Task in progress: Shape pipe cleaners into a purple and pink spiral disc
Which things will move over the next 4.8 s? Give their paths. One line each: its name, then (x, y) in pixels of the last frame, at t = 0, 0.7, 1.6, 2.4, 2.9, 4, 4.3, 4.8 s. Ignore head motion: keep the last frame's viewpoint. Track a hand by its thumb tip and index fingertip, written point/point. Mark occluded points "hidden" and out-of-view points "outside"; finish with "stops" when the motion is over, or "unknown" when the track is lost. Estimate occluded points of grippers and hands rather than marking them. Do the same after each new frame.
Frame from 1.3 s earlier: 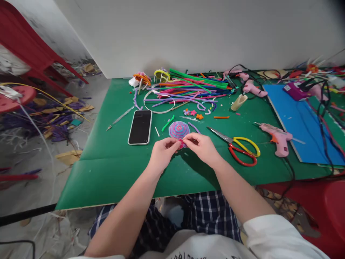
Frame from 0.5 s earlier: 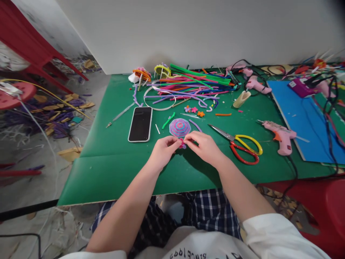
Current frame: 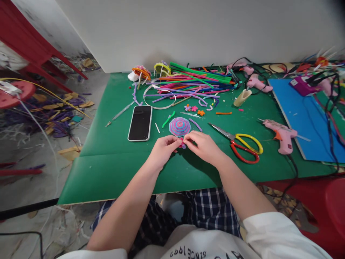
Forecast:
small pink pipe cleaner flower: (182, 143) (182, 143) (183, 139) (181, 136) (181, 137) (182, 138) stops
left hand: (183, 140)/(183, 143) (183, 139)/(183, 141) (184, 141)/(179, 134) (182, 137)/(170, 137) (181, 138)/(170, 139) (184, 140)/(173, 140) (184, 140)/(173, 140) (185, 139)/(180, 130)
right hand: (186, 141)/(184, 144) (186, 140)/(185, 142) (187, 139)/(186, 141) (180, 143)/(182, 145) (183, 142)/(183, 145) (186, 138)/(186, 141) (186, 137)/(185, 139) (187, 135)/(186, 135)

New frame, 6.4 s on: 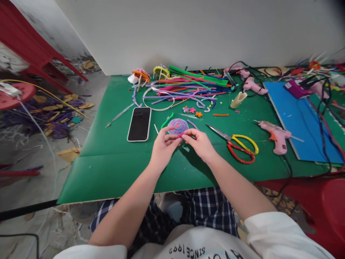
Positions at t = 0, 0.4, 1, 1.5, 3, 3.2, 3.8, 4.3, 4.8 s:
left hand: (182, 139)/(175, 129) (182, 140)/(175, 129) (183, 139)/(174, 129) (182, 139)/(174, 128) (184, 141)/(182, 142) (184, 141)/(183, 141) (182, 141)/(181, 141) (180, 137)/(178, 137) (180, 136)/(180, 138)

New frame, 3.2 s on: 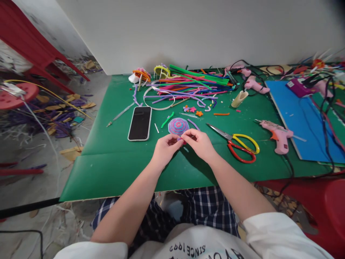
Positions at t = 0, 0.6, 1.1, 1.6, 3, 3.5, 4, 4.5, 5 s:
small pink pipe cleaner flower: (182, 140) (181, 139) (179, 135) (179, 136) (173, 131) (173, 131) (170, 128) (174, 130) (177, 134)
left hand: (184, 140)/(183, 140) (182, 140)/(181, 140) (180, 136)/(178, 136) (180, 135)/(180, 137) (175, 134)/(173, 129) (176, 134)/(172, 129) (172, 133)/(166, 123) (177, 137)/(171, 125) (175, 136)/(177, 132)

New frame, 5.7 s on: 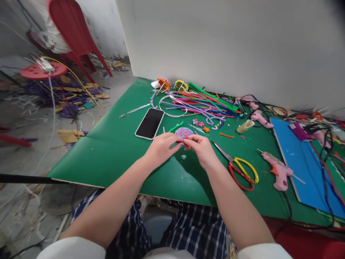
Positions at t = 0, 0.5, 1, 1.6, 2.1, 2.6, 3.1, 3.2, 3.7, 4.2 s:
small pink pipe cleaner flower: (185, 144) (184, 139) (183, 138) (182, 138) (180, 137) (181, 140) (182, 142) (182, 142) (181, 139) (182, 140)
right hand: (185, 140)/(184, 143) (185, 138)/(184, 140) (182, 141)/(182, 143) (182, 141)/(182, 142) (181, 140)/(181, 144) (183, 140)/(180, 138) (184, 142)/(179, 143) (184, 142)/(179, 143) (184, 139)/(183, 139) (184, 140)/(183, 135)

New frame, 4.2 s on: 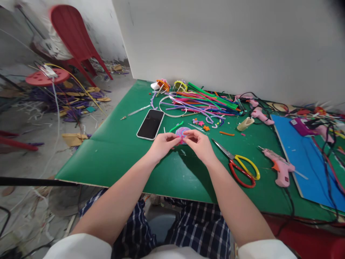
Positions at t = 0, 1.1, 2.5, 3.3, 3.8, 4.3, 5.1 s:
small pink pipe cleaner flower: (182, 139) (182, 136) (182, 137) (186, 135) (210, 125) (214, 131) (185, 134)
left hand: (182, 138)/(182, 140) (182, 135)/(183, 138) (183, 138)/(181, 139) (177, 133)/(177, 129) (170, 130)/(174, 126) (173, 134)/(178, 132) (184, 136)/(185, 135)
right hand: (184, 139)/(183, 134) (185, 137)/(186, 131) (182, 139)/(185, 135) (190, 134)/(191, 128) (214, 125)/(216, 120) (217, 130)/(218, 126) (186, 136)/(184, 136)

